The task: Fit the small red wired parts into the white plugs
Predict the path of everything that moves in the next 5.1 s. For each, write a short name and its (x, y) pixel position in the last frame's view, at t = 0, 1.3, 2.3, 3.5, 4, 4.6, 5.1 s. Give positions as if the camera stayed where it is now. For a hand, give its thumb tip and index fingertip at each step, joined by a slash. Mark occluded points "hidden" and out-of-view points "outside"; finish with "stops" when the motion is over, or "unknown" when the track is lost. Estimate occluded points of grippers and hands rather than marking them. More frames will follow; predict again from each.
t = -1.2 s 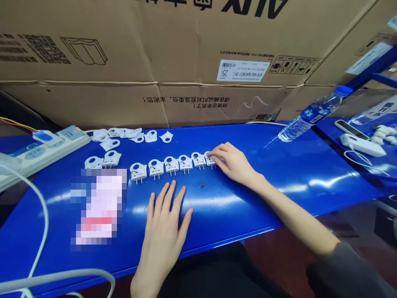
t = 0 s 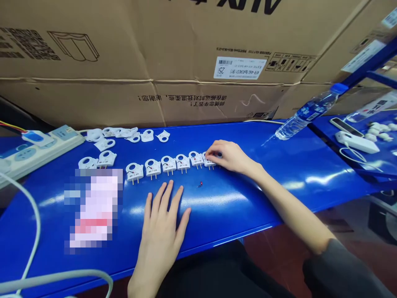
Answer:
right hand: (207, 156)/(206, 157) (207, 157)/(205, 159) (209, 154)/(207, 159) (206, 178)/(207, 183) (204, 165)/(201, 167) (195, 154)/(193, 155) (196, 153)/(194, 157)

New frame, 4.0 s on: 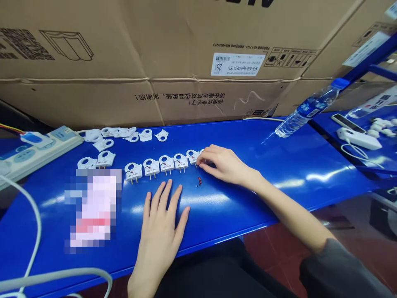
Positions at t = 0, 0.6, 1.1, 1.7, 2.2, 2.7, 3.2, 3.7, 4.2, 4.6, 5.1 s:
right hand: (202, 164)/(199, 166) (194, 152)/(192, 154) (194, 152)/(192, 156) (193, 152)/(194, 155) (201, 178)/(201, 181) (187, 157)/(181, 158) (180, 157)/(179, 161) (178, 154)/(177, 158) (203, 170)/(199, 174) (182, 156)/(177, 157) (164, 159)/(163, 162)

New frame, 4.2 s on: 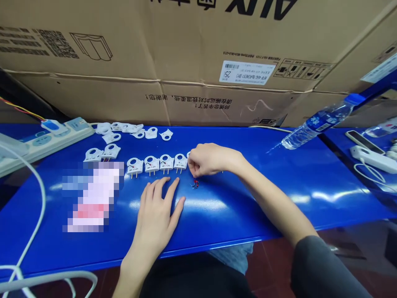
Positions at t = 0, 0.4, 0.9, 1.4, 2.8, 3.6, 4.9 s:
left hand: (181, 196)/(178, 178) (180, 198)/(177, 180) (180, 199)/(174, 180) (181, 199)/(175, 180) (167, 194)/(158, 180) (169, 195)/(162, 180) (164, 193)/(154, 179)
right hand: (201, 173)/(197, 176) (182, 157)/(178, 158) (165, 157)/(163, 161) (164, 155)/(163, 159) (148, 158)/(146, 161) (170, 159)/(170, 164) (132, 161)/(129, 165)

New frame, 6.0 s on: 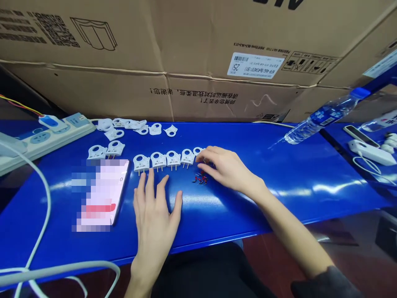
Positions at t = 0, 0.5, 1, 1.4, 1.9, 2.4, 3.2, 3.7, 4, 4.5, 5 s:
left hand: (178, 193)/(169, 176) (180, 193)/(172, 178) (187, 207)/(181, 181) (196, 209)/(186, 179) (192, 209)/(185, 182) (133, 208)/(147, 174) (198, 218)/(189, 181) (188, 206)/(187, 181) stops
right hand: (200, 165)/(197, 164) (207, 165)/(202, 158) (208, 205)/(214, 178) (200, 204)/(209, 170) (198, 202)/(207, 170) (254, 193)/(232, 166) (197, 218)/(218, 172) (197, 207)/(204, 176) (197, 207)/(205, 176) (202, 197)/(198, 184) (230, 174)/(225, 164)

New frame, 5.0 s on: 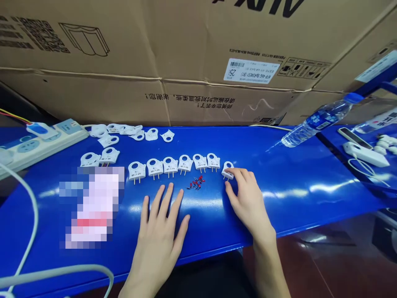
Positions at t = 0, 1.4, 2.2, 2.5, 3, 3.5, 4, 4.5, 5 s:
white plug with ring: (228, 171) (187, 203) (193, 204) (193, 204) (195, 206) (196, 205) (197, 205) (198, 205) (228, 180)
small red wired part: hidden hidden (196, 201) (194, 203) (194, 205) (195, 203) (196, 204) (196, 204) (227, 179)
left hand: (186, 216)/(184, 189) (181, 214)/(183, 203) (190, 217)/(187, 191) (190, 217)/(189, 191) (192, 219)/(193, 193) (191, 218)/(194, 200) (191, 218)/(194, 202) (192, 217)/(192, 194) (192, 217)/(193, 194)
right hand: (229, 181)/(224, 170) (206, 197)/(197, 186) (200, 202)/(195, 197) (197, 205)/(194, 204) (198, 205)/(194, 205) (207, 207)/(199, 192) (205, 206)/(196, 200) (202, 217)/(196, 207) (236, 190)/(228, 182)

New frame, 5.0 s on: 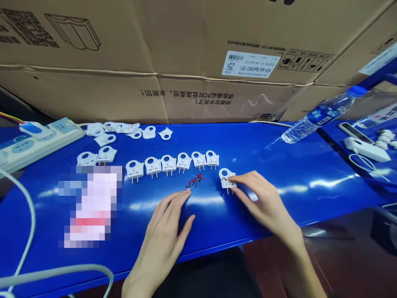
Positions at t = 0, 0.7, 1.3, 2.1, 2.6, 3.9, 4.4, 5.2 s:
white plug with ring: (227, 178) (226, 160) stops
white plug with ring: (212, 158) (212, 158) (212, 158) (212, 158) (214, 160) (190, 197) (190, 199) (193, 198)
small red wired part: (226, 177) (226, 159) (227, 159) (225, 157) hidden (226, 158) stops
right hand: (235, 188)/(228, 180) (234, 164)/(229, 160) (228, 164)/(223, 155) (222, 164)/(218, 152) (219, 167)/(217, 162) (207, 181)/(201, 177) (206, 182)/(205, 184) (205, 186)/(200, 186)

